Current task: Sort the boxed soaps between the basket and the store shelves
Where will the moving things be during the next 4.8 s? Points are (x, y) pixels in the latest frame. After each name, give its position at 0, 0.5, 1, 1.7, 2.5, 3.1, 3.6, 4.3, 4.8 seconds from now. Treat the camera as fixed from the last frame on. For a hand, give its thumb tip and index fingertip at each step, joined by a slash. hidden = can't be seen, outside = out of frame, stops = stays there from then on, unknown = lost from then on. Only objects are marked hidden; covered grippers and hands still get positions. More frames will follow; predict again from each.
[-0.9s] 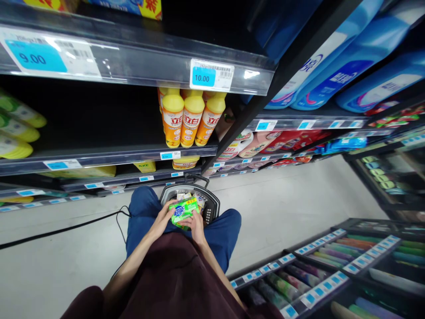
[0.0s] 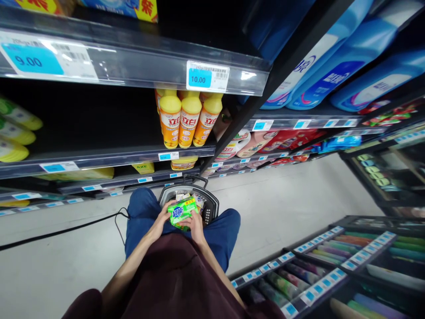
green laundry soap pack: (183, 211) (181, 212) (181, 212) (185, 211) (229, 204) (230, 207) (231, 208) (230, 208) (230, 219)
left hand: (171, 211)/(176, 201) (169, 212)/(175, 202) (172, 212)/(174, 202) (179, 223)/(176, 199) (157, 195)/(145, 185) (154, 190)/(143, 187) stops
right hand: (192, 210)/(187, 208) (191, 212)/(188, 208) (190, 213)/(188, 208) (192, 212)/(191, 208) (233, 210)/(232, 205) (240, 212)/(236, 208) (240, 213)/(236, 208) (240, 213)/(235, 209) (245, 214)/(232, 205)

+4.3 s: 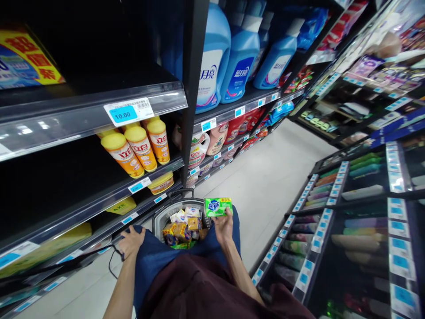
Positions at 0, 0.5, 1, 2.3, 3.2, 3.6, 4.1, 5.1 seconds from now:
green laundry soap pack: (218, 207) (222, 217) (225, 220) (192, 229) (173, 243) (179, 238) (178, 239) (172, 237)
left hand: (143, 225)/(131, 228) (142, 226)/(131, 228) (142, 226)/(131, 228) (197, 246)/(182, 224) (164, 251)/(168, 241) (170, 243)/(169, 235) (169, 243)/(167, 234) (167, 244)/(158, 230)
right hand: (227, 207)/(223, 205) (232, 206)/(218, 204) (232, 210)/(224, 207) (198, 216)/(188, 217) (178, 240)/(179, 225) (184, 235)/(186, 222) (184, 235)/(186, 222) (178, 232)/(182, 218)

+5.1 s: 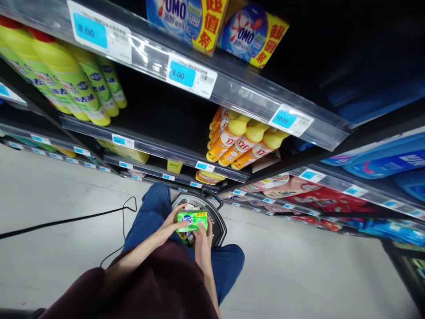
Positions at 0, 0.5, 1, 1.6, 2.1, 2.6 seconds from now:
green laundry soap pack: (193, 221) (188, 217) (185, 219) (180, 218) (184, 220) (184, 219)
left hand: (189, 222)/(188, 204) (182, 227)/(187, 200) (182, 217)/(185, 207) (176, 218)/(172, 211) (176, 215)/(175, 222) (170, 220)/(172, 227)
right hand: (201, 223)/(207, 215) (194, 219)/(203, 204) (181, 232)/(195, 218) (185, 232)/(178, 233) (186, 237)/(182, 245) (189, 235)/(188, 242)

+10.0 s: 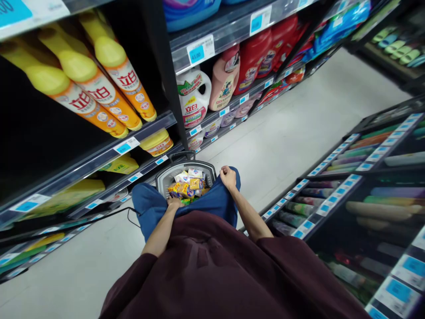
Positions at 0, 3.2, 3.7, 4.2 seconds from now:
right hand: (223, 170)/(220, 169) (222, 170)/(220, 168) (223, 170)/(221, 169) (232, 182)/(230, 182)

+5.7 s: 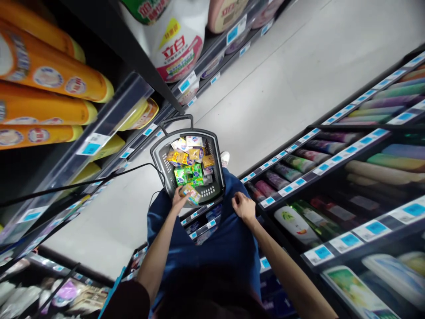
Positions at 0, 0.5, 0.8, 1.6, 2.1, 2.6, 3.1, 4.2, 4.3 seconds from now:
small multicolored soap box: hidden (217, 186) (227, 181) (220, 149) (223, 131) (219, 126) (217, 123) (183, 173) (183, 172)
right hand: (234, 197)/(233, 198) (221, 200)/(225, 183) (225, 192)/(233, 174) (224, 150)/(226, 143) (227, 131)/(231, 125) (222, 126)/(227, 120) (222, 122)/(225, 117) (187, 166)/(186, 164) (186, 165)/(186, 162)

